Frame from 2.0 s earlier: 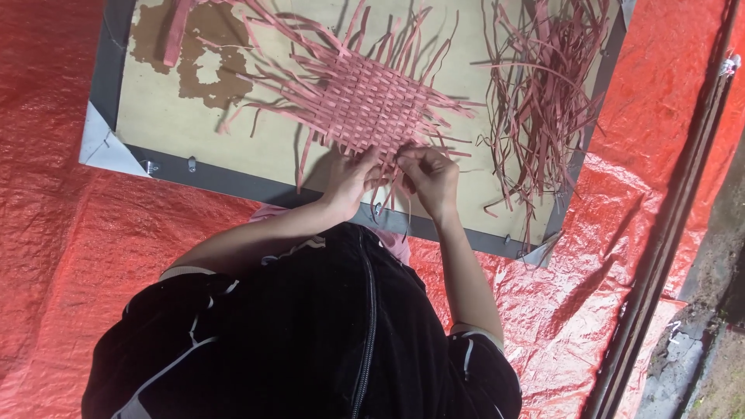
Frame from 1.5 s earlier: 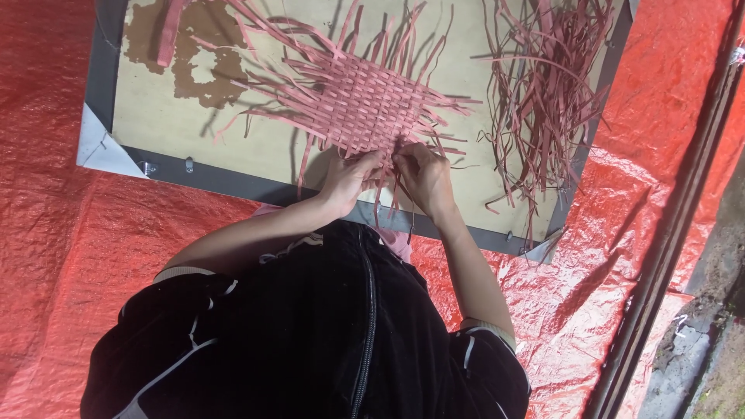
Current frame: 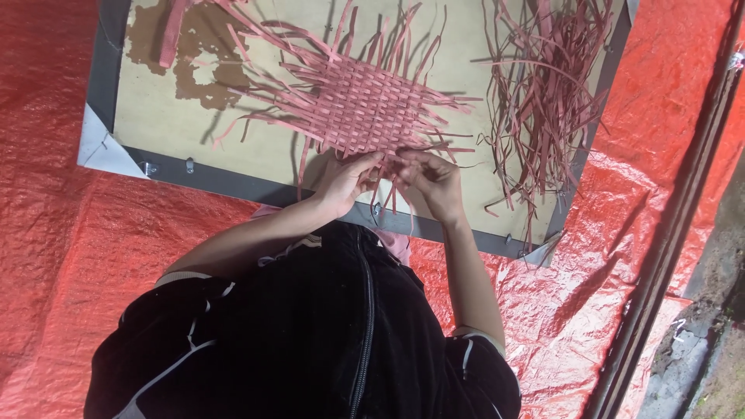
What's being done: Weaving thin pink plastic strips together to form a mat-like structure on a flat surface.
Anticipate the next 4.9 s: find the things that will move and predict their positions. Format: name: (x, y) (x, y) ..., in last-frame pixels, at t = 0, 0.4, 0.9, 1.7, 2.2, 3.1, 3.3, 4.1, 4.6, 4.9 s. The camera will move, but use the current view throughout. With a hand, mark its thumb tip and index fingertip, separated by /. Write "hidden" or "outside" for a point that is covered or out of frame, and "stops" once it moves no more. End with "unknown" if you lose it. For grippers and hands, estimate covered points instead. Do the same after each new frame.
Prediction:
left hand: (382, 157)/(374, 158) (386, 154)/(380, 156) (357, 195)/(357, 194) (380, 165)/(400, 140) (380, 157)/(398, 141) (362, 152)/(382, 125) (356, 151)/(375, 124) (367, 146)/(371, 134) (365, 145)/(372, 138) (366, 145)/(371, 140)
right hand: (403, 162)/(404, 156) (399, 161)/(399, 154) (406, 156)/(405, 149) (405, 164)/(407, 154) (403, 158)/(407, 157) (406, 159)/(405, 154) (404, 156)/(404, 150) (396, 146)/(397, 140) (385, 149)/(394, 144) (386, 149)/(396, 147)

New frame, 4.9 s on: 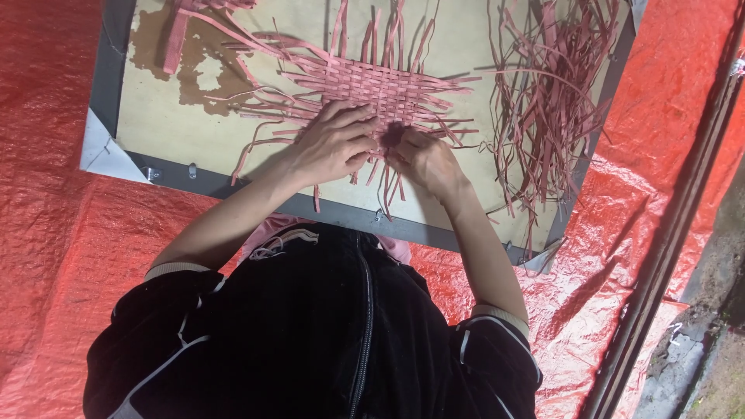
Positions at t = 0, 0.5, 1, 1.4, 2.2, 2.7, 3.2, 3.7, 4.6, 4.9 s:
left hand: (368, 152)/(374, 148) (368, 151)/(374, 149) (369, 150)/(375, 148) (369, 150)/(373, 147) (370, 150)/(375, 148) (367, 137)/(378, 140) (338, 141)/(343, 134) (343, 148)/(340, 139) (323, 145)/(326, 140) (324, 144)/(325, 143)
right hand: (388, 156)/(398, 154) (400, 155)/(400, 148) (402, 162)/(400, 153) (404, 160)/(399, 151) (401, 165)/(399, 167) (395, 162)/(400, 162) (399, 164)/(403, 162) (386, 156)/(400, 163) stops

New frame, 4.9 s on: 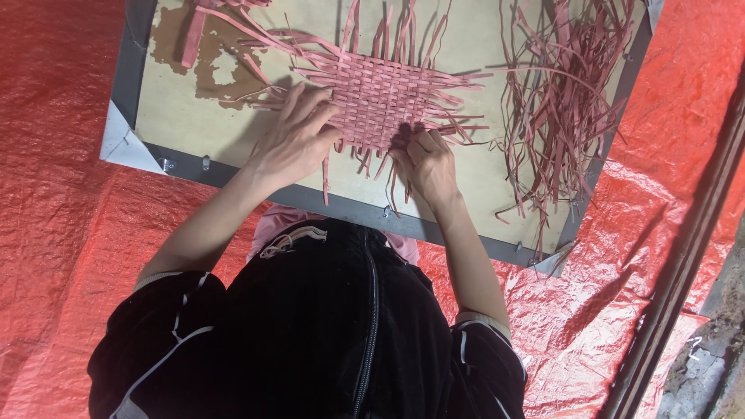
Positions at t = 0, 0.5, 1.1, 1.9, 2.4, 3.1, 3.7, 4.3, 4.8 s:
left hand: (332, 139)/(333, 138) (343, 148)/(329, 145) (342, 146)/(334, 141) (338, 147)/(341, 135) (341, 152)/(342, 136) (342, 144)/(337, 137) (410, 123)/(418, 82) (413, 135)/(423, 100) (412, 135)/(422, 103)
right hand: (391, 150)/(410, 155) (391, 149)/(410, 154) (392, 150)/(410, 155) (391, 151)/(411, 155) (396, 151)/(408, 150) (398, 149)/(404, 148) (449, 106)/(444, 96) (445, 114)/(444, 107) (438, 113)/(440, 104)

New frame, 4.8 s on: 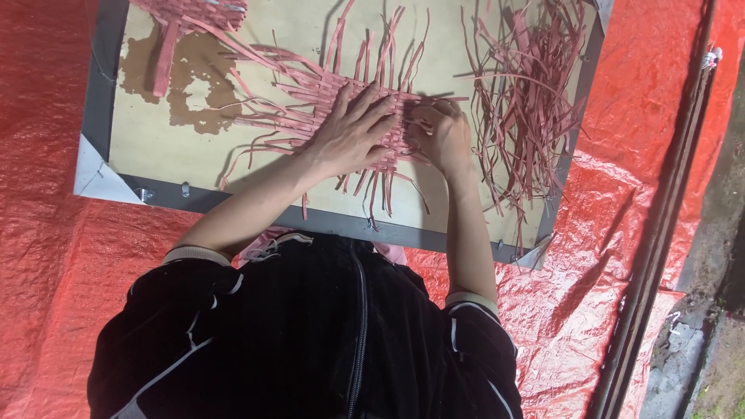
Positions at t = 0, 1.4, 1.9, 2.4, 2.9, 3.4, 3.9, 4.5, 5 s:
left hand: (390, 149)/(397, 118) (391, 156)/(395, 118) (391, 158)/(403, 129) (391, 159)/(403, 133) (389, 159)/(400, 137) (394, 162)/(396, 149) (378, 159)/(394, 149) unknown
right hand: (413, 125)/(414, 117) (418, 128)/(411, 108) (418, 137)/(408, 119) (430, 142)/(428, 137) (416, 123)/(417, 120) (384, 121)/(382, 126) (394, 128)/(395, 133) (401, 131)/(403, 135) (399, 135)/(400, 137)

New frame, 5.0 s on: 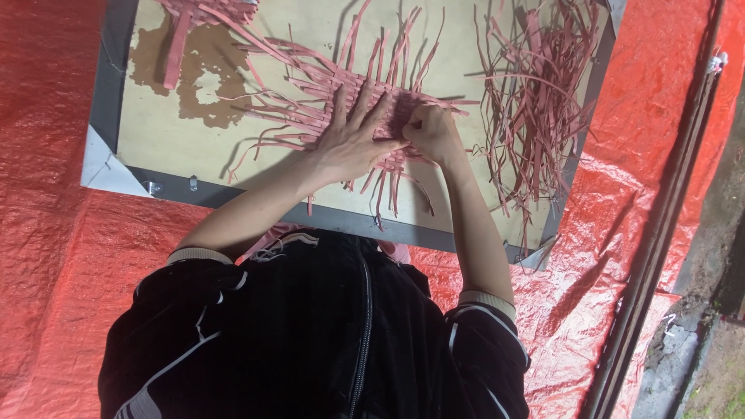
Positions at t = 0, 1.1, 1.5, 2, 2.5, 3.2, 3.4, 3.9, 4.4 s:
left hand: (392, 151)/(401, 146) (386, 151)/(389, 124) (386, 152)/(387, 121) (387, 152)/(386, 119) (385, 150)/(384, 119) (369, 123)/(385, 103) (370, 124)/(388, 106) (361, 125)/(386, 106) (355, 126)/(382, 108)
right hand: (410, 132)/(410, 134) (418, 133)/(410, 129) stops

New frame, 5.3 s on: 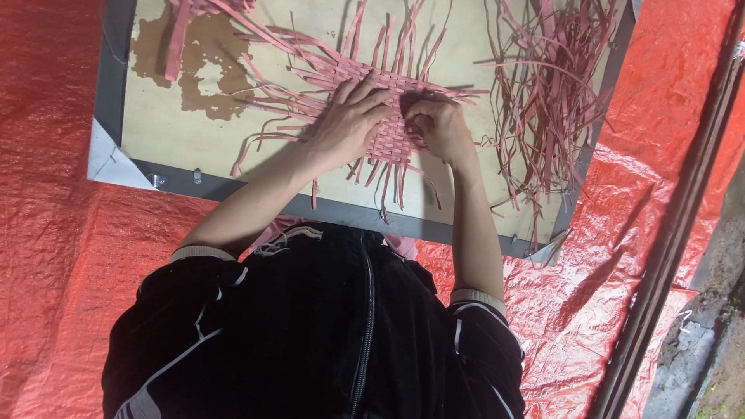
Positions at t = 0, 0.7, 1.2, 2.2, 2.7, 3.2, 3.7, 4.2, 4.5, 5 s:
left hand: (378, 125)/(393, 112) (380, 125)/(390, 113) (386, 141)/(384, 96) (382, 143)/(383, 78) (383, 145)/(380, 80) (387, 141)/(391, 114) (385, 143)/(386, 96) (381, 145)/(383, 79) stops
right hand: (423, 118)/(408, 120) (417, 116)/(409, 117) (396, 116)/(391, 111) (379, 120)/(375, 115) (387, 110)/(384, 107) (419, 121)/(411, 122) (414, 130)/(411, 112) (384, 117)/(387, 119) (384, 117)/(392, 118) (389, 119)/(392, 118)

